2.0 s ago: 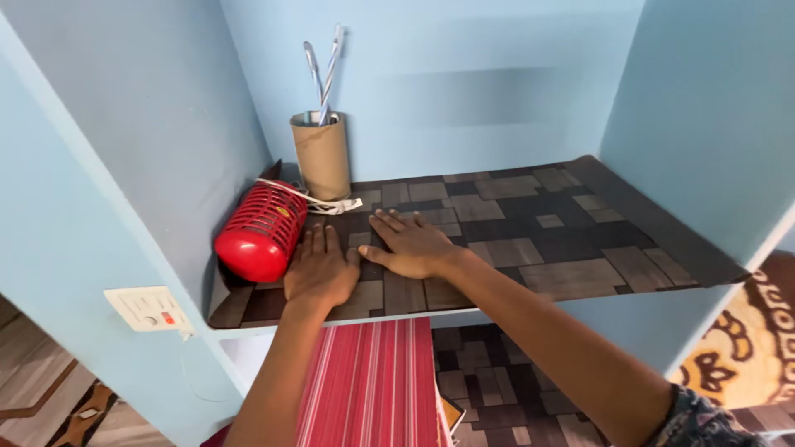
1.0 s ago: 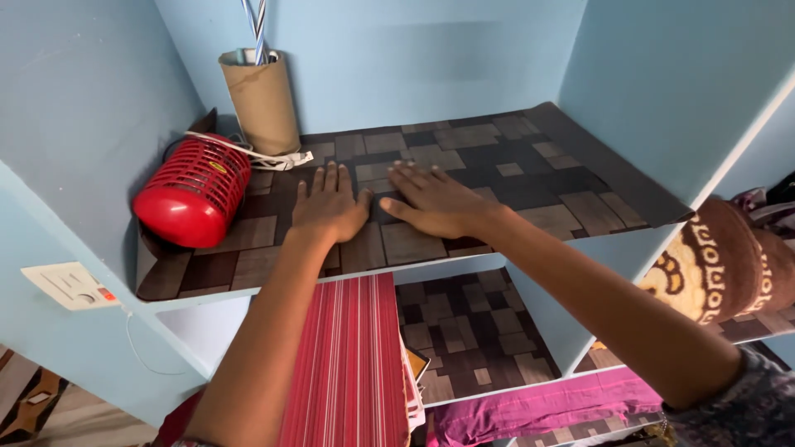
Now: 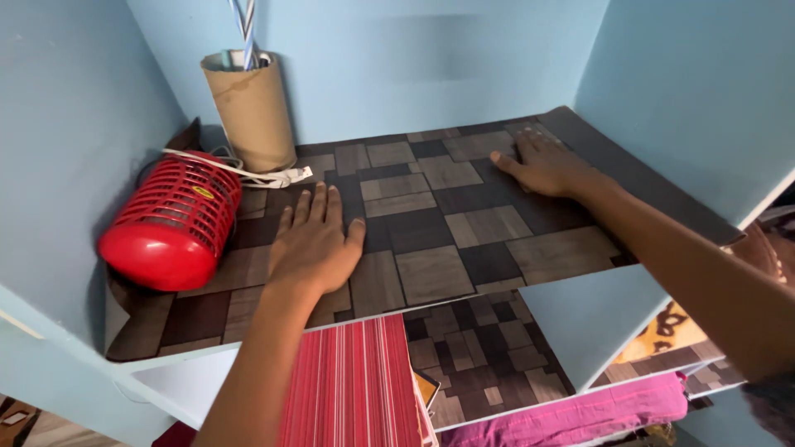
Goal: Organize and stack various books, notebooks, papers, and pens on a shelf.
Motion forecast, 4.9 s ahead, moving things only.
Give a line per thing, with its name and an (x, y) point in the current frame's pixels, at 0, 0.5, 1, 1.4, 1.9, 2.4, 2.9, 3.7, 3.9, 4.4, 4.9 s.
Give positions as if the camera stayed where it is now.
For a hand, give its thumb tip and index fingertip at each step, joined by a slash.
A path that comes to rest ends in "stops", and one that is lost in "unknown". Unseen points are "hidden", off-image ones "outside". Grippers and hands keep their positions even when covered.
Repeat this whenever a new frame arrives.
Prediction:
red mosquito zapper lamp: (171, 222) (171, 222) (171, 222) (171, 222) (171, 210) (187, 216) (129, 216) (156, 225) (183, 201) (220, 157) (210, 172)
tangled black earphones: hidden hidden hidden hidden hidden hidden hidden hidden (147, 293) (229, 244) (274, 232)
left hand: (355, 222)/(330, 188) (385, 159)/(365, 136) (357, 174)/(335, 150) (336, 259)/(313, 208) (214, 235)/(132, 186) (215, 272)/(128, 171) (67, 237)/(103, 142) (120, 262)/(166, 156) (159, 240)/(184, 140) (221, 209)/(193, 86) (253, 228)/(132, 131)
right hand: (496, 157)/(519, 134) (409, 181)/(418, 149) (396, 172)/(406, 136) (395, 169)/(407, 134) (395, 169)/(407, 136) (397, 168)/(409, 139) (402, 170)/(411, 142) (398, 170)/(410, 143) (398, 170)/(409, 142) (300, 223)/(292, 122) (273, 203)/(251, 80)

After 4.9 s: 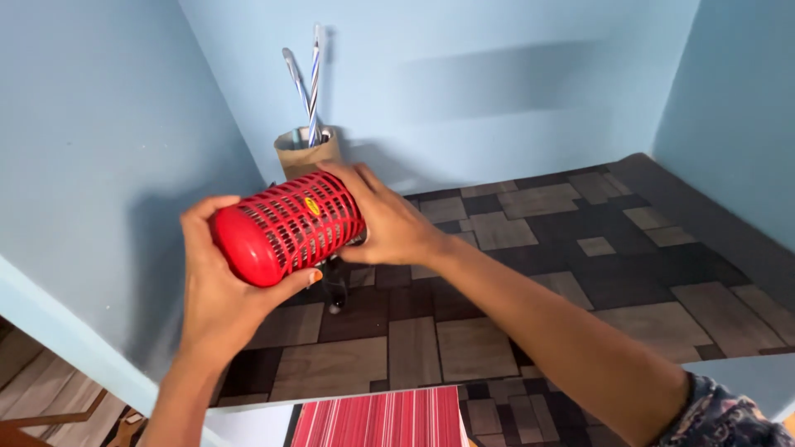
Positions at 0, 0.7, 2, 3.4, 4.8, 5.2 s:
red mosquito zapper lamp: (288, 228) (285, 235) (227, 271) (265, 259) (226, 287) (238, 282)
tangled black earphones: (334, 281) (344, 266) (324, 269) (329, 269) (315, 281) (314, 286)
left hand: (318, 278)/(236, 203) (312, 286)/(217, 226) (288, 297)/(169, 279) (313, 311)/(219, 259) (243, 273)/(217, 219) (274, 282)/(220, 206)
right hand: (336, 255)/(323, 158) (333, 215)/(318, 164) (304, 261)/(302, 238) (307, 282)/(299, 203) (293, 316)/(278, 245) (301, 324)/(286, 249)

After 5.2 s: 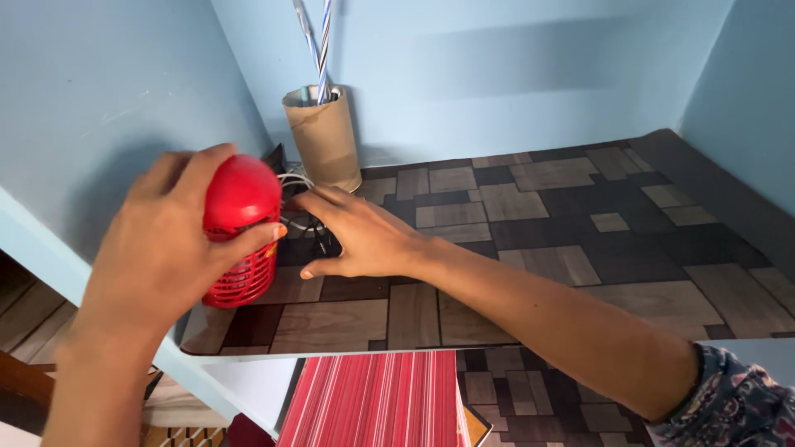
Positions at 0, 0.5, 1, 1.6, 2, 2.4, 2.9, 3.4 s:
red mosquito zapper lamp: (241, 232) (233, 227) (236, 225) (251, 227) (254, 229) (238, 211) stops
tangled black earphones: (318, 240) (322, 240) (327, 241) (344, 238) (355, 198) (346, 202) (334, 206) (334, 206)
left hand: (278, 230)/(222, 146) (239, 195)/(167, 160) (250, 215)/(155, 151) (263, 247)/(190, 147) (268, 262)/(187, 158) (366, 258)/(346, 188) (426, 287)/(419, 263) (463, 227)/(442, 194)
right hand: (304, 277)/(290, 201) (301, 292)/(284, 200) (302, 299)/(286, 195) (342, 270)/(326, 217) (353, 210)/(349, 188) (353, 170)/(357, 162) (375, 167)/(383, 159) (462, 187)/(482, 158)

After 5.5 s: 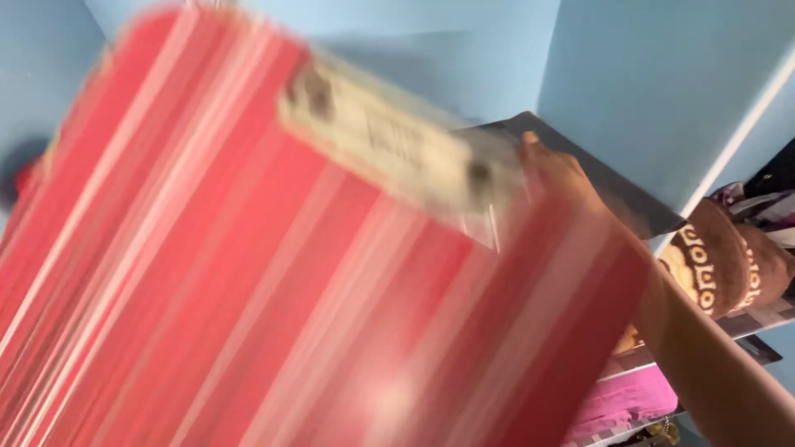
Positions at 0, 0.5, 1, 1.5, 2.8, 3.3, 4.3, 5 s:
red striped clipboard: (317, 267) (548, 150) (594, 85) (628, 49) (600, 109) stops
black LLB study guide book: hidden (369, 380) (369, 380) (369, 380) (369, 380) (320, 400) hidden hidden
purple notebook: hidden (404, 401) (404, 401) (404, 401) (404, 401) (404, 401) hidden (292, 253)
left hand: (25, 407)/(47, 385) (370, 142)/(386, 170) (590, 188)/(503, 132) (618, 217)/(545, 136) (378, 300)/(364, 268) (323, 395)/(266, 389) unknown
right hand: (527, 150)/(517, 174) (646, 98)/(642, 61) (634, 55)/(675, 4) (652, 54)/(704, 17) (466, 138)/(477, 116) (454, 141)/(461, 122) (457, 137)/(462, 126) (455, 134)/(461, 135)

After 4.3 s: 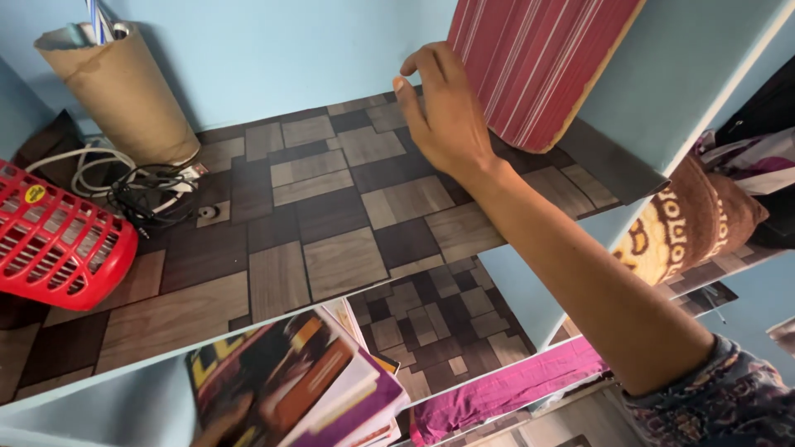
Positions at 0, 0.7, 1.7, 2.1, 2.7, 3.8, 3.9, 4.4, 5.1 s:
black LLB study guide book: hidden hidden (332, 139) (326, 126) (278, 99) (336, 186) (291, 235) (366, 229) (441, 74)
purple notebook: hidden (112, 251) (379, 212) (381, 198) (359, 170) (384, 46) (347, 148) (323, 155) (318, 30)
right hand: (400, 82)/(407, 69) (399, 79)/(408, 80) (394, 112)/(400, 108) (416, 110)/(410, 104) (383, 143)/(415, 150) (452, 41)/(453, 48) (390, 106)/(394, 109) (350, 129)/(396, 139) outside

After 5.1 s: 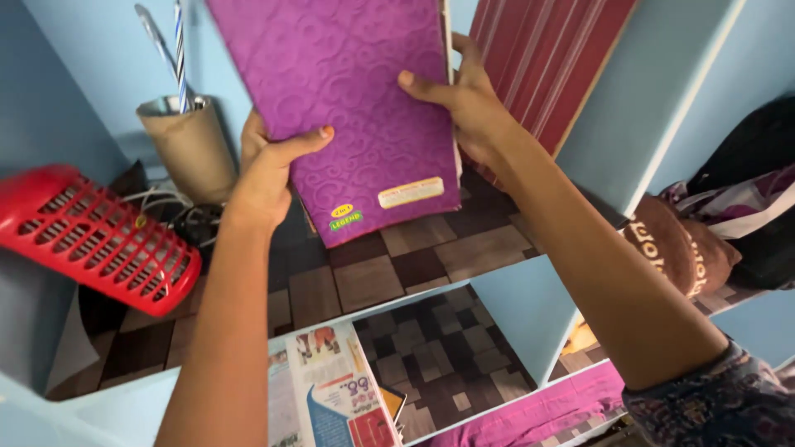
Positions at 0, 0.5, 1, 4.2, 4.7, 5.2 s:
black LLB study guide book: (452, 143) (247, 12) (511, 19) (492, 109) stops
purple notebook: (354, 106) (361, 64) (442, 54) (439, 104) stops
newspaper-covered notebooks: (325, 391) (325, 391) (325, 391) hidden hidden (244, 221)
left hand: (328, 136)/(312, 99) (350, 119)/(309, 90) (376, 155)/(300, 120) unknown
right hand: (403, 81)/(429, 47) (397, 122)/(403, 89) (449, 75)/(487, 52) (342, 146)/(338, 125) (348, 141)/(347, 119) (352, 138)/(364, 117)

